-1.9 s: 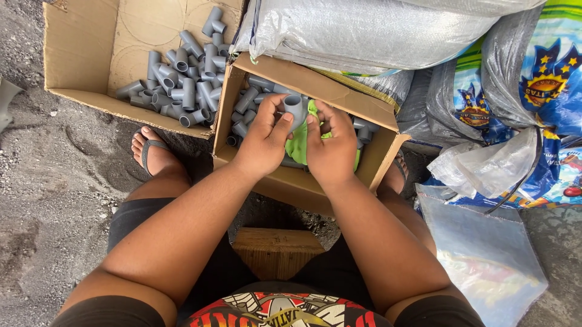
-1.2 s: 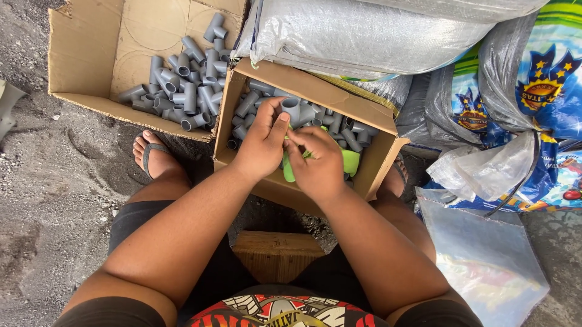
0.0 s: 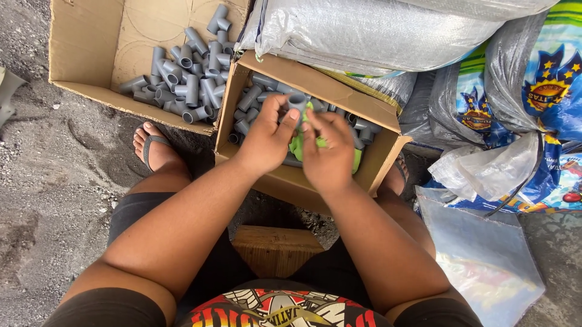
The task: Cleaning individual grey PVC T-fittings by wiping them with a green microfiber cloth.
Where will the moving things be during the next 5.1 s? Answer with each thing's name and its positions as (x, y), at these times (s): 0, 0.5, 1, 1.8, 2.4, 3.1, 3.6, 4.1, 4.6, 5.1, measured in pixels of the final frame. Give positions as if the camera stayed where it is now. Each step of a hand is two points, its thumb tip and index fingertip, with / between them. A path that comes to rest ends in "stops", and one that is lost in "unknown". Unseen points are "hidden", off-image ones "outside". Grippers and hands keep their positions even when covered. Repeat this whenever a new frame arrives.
grey PVC T-fitting: (296, 104) (297, 103) (305, 114) (303, 112) (309, 111) (308, 111) (287, 110) (287, 125) (295, 127) (305, 122)
left hand: (293, 109)/(296, 103) (293, 110)/(294, 90) (298, 116)/(305, 95) (293, 113)/(302, 98) (299, 112)/(306, 96) (300, 115)/(299, 99) (269, 100)/(287, 96) (276, 95)/(297, 135) (289, 107)/(305, 112) (296, 114)/(301, 108)
right hand: (310, 124)/(307, 109) (320, 117)/(325, 98) (331, 112)/(325, 97) (322, 110)/(312, 101) (322, 114)/(317, 97) (334, 104)/(329, 95) (304, 118)/(304, 102) (302, 122)/(303, 111) (308, 127)/(304, 116) (327, 113)/(323, 104)

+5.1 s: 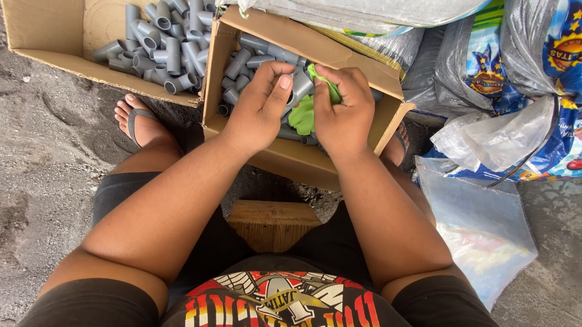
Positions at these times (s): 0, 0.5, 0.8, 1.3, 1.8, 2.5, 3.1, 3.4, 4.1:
grey PVC T-fitting: (298, 89) (285, 82) (290, 79) (296, 95) (298, 96) (295, 93) (292, 83) (290, 89) (295, 78)
left hand: (287, 80)/(294, 73) (303, 95)/(293, 64) (306, 102)/(296, 62) (308, 124)/(305, 65) (303, 122)/(304, 70) (304, 118)/(297, 67) (286, 69)/(287, 97) (281, 61)/(285, 109) (292, 86)/(291, 86)
right hand: (322, 79)/(318, 67) (311, 86)/(300, 72) (309, 85)/(315, 55) (320, 78)/(311, 88) (328, 81)/(312, 72) (320, 82)/(309, 63) (304, 93)/(304, 63) (297, 88)/(300, 78) (316, 75)/(318, 68)

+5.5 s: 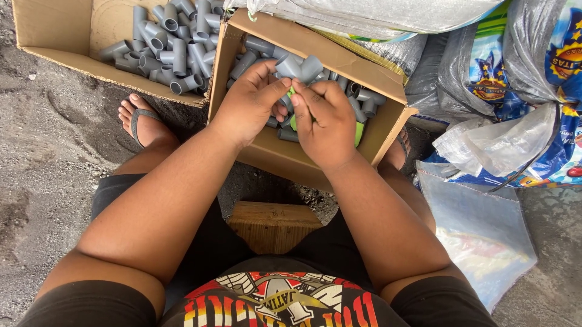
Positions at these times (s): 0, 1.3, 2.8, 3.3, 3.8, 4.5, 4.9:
grey PVC T-fitting: (298, 74) (295, 98) (294, 81) (298, 85) (304, 74) (306, 85) (313, 83)
green microfiber cloth: (305, 115) (305, 115) (310, 115) (314, 116) (307, 116) (314, 113) (320, 114)
left hand: (289, 80)/(288, 69) (297, 117)/(297, 77) (291, 89)/(289, 86) (273, 69)/(294, 90) (291, 75)/(305, 61) (295, 83)/(307, 99) (300, 90)/(315, 76)
right hand: (298, 96)/(295, 81) (306, 90)/(297, 82) (312, 95)/(307, 80) (301, 103)/(294, 93) (307, 96)/(303, 83) (330, 84)/(327, 71) (338, 81)/(335, 74)

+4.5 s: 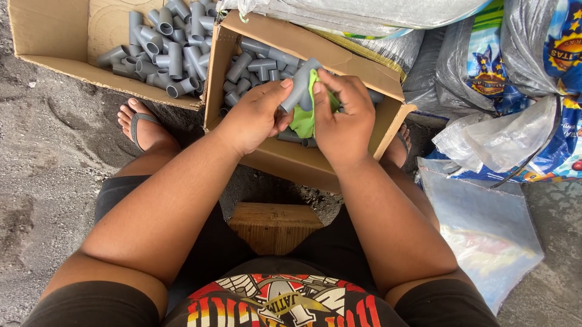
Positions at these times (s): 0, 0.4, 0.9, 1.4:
grey PVC T-fitting: (299, 84) (305, 83) (285, 79) (272, 81)
green microfiber cloth: (307, 113) (313, 114) (301, 111) (290, 112)
left hand: (288, 83)/(301, 99) (292, 90)/(308, 76) (281, 88)/(289, 72) (274, 91)/(273, 83)
right hand: (322, 83)/(319, 71) (331, 80)/(327, 73) (305, 89)/(304, 76) (297, 81)/(289, 76)

